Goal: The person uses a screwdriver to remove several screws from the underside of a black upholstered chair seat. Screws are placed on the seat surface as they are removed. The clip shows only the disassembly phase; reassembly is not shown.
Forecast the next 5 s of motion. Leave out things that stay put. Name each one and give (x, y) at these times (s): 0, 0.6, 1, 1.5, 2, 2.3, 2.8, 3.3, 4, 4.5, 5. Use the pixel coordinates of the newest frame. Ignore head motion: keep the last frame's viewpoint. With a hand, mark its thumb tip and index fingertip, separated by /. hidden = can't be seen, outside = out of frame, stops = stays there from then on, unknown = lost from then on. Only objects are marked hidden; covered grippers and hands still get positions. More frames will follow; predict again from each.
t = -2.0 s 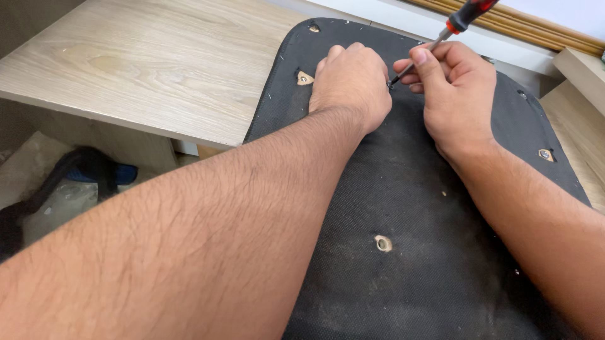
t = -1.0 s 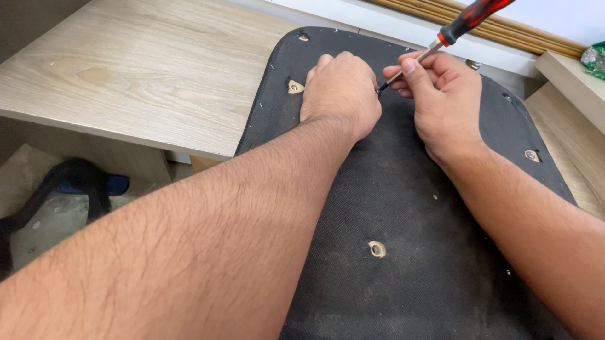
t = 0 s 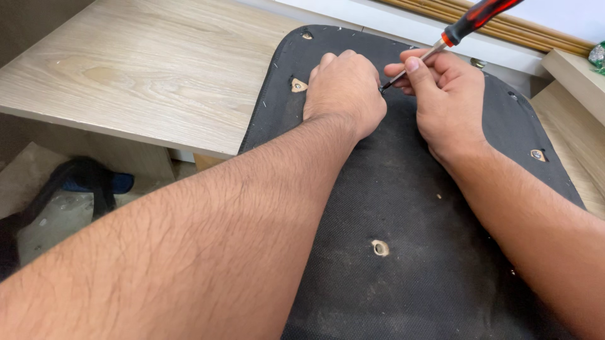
red and black screwdriver: (448, 39) (447, 41) (441, 37) (448, 37) (487, 50) (506, 57) (487, 66) (457, 56) (445, 40) stops
right hand: (411, 59)/(402, 59) (416, 62)/(405, 58) (403, 63)/(403, 65) (412, 60)/(405, 56) (442, 55)/(441, 50) (463, 61)/(460, 57) (446, 71)/(445, 67) (417, 65)/(413, 61) (407, 56)/(405, 59) (411, 58)/(401, 59) (406, 57)/(402, 64)

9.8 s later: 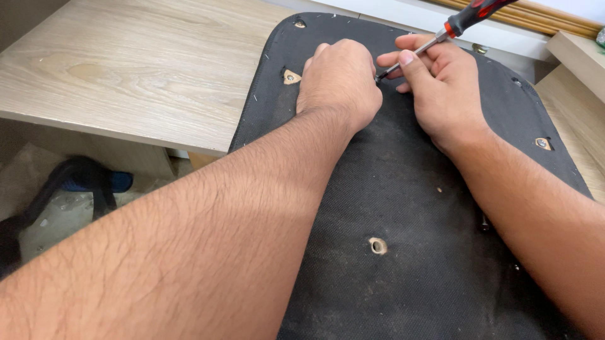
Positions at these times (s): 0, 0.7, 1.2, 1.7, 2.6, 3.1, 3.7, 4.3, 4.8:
red and black screwdriver: (451, 29) (493, 36) (558, 51) (550, 51) (550, 53) (552, 53) stops
left hand: (367, 84)/(367, 73) (374, 83)/(370, 79) (373, 73)/(368, 72) (366, 82)/(365, 66) (361, 90)/(359, 81) (366, 89)/(355, 63) (371, 92)/(363, 73) (355, 102)/(358, 76) (374, 93)/(364, 75)
right hand: (405, 53)/(398, 45) (444, 47)/(433, 46) (510, 53)/(496, 59) (501, 58)/(489, 60) (504, 57)/(489, 61) (506, 58)/(491, 62) stops

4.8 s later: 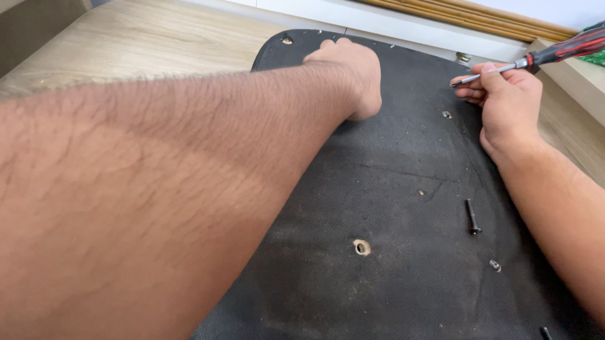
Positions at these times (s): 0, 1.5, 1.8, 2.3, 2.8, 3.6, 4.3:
red and black screwdriver: (530, 60) (533, 62) (534, 62) (533, 63) (530, 62) (460, 45) (453, 53)
left hand: (359, 99)/(349, 83) (356, 85)/(353, 86) (356, 101)/(352, 96) (361, 87)/(360, 90) (363, 80)/(361, 86) (370, 87)/(363, 82) (355, 85)/(360, 78)
right hand: (490, 64)/(476, 69) (492, 63)/(476, 70) (494, 63)/(477, 69) (493, 63)/(476, 69) (490, 65)/(474, 70) (419, 51)/(405, 61) (409, 65)/(400, 69)

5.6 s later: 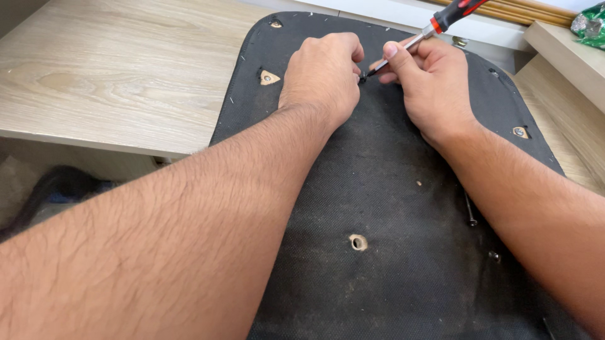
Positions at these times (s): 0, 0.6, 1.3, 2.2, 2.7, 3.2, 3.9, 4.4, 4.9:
red and black screwdriver: (438, 25) (428, 16) (422, 5) (417, 11) (416, 12) (418, 12) (447, 15) (506, 43) (577, 47)
left hand: (351, 70)/(355, 62) (354, 70)/(354, 65) (355, 71)/(353, 65) (351, 69)/(351, 65) (349, 69)/(349, 67) (351, 67)/(349, 62) (358, 76)/(352, 62) (362, 72)/(361, 64) (386, 111)/(363, 60)
right hand: (389, 46)/(383, 56) (387, 36)/(373, 41) (387, 42)/(380, 41) (381, 38)/(377, 40) (384, 39)/(374, 39) (377, 35)/(375, 48) (410, 27)/(396, 45) (495, 54)/(475, 77) (517, 58)/(519, 65)

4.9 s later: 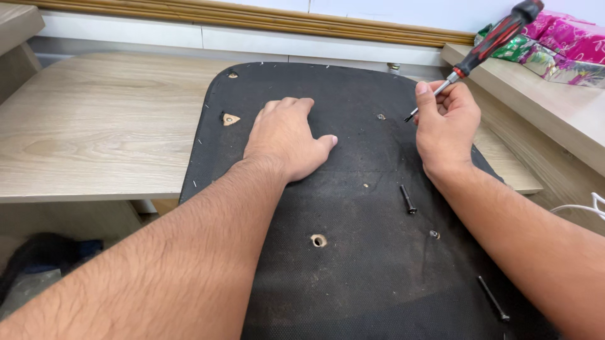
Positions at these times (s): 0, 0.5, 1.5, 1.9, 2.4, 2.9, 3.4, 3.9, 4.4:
red and black screwdriver: (459, 72) (415, 117) (411, 121) (411, 126) (416, 122) (436, 92) (446, 96) (437, 90) (414, 71)
left hand: (330, 138)/(306, 101) (332, 146)/(307, 109) (317, 128)/(302, 115) (302, 121)/(302, 109) (312, 103)/(307, 94) (352, 138)/(353, 128) (388, 159)/(373, 134) (384, 164)/(361, 128) (346, 142)/(327, 110)
right hand: (421, 84)/(425, 89) (393, 109)/(389, 107) (390, 118)/(382, 108) (391, 123)/(384, 113) (393, 116)/(385, 112) (410, 102)/(407, 110) (422, 93)/(414, 93) (412, 92)/(405, 95) (393, 87)/(389, 98)

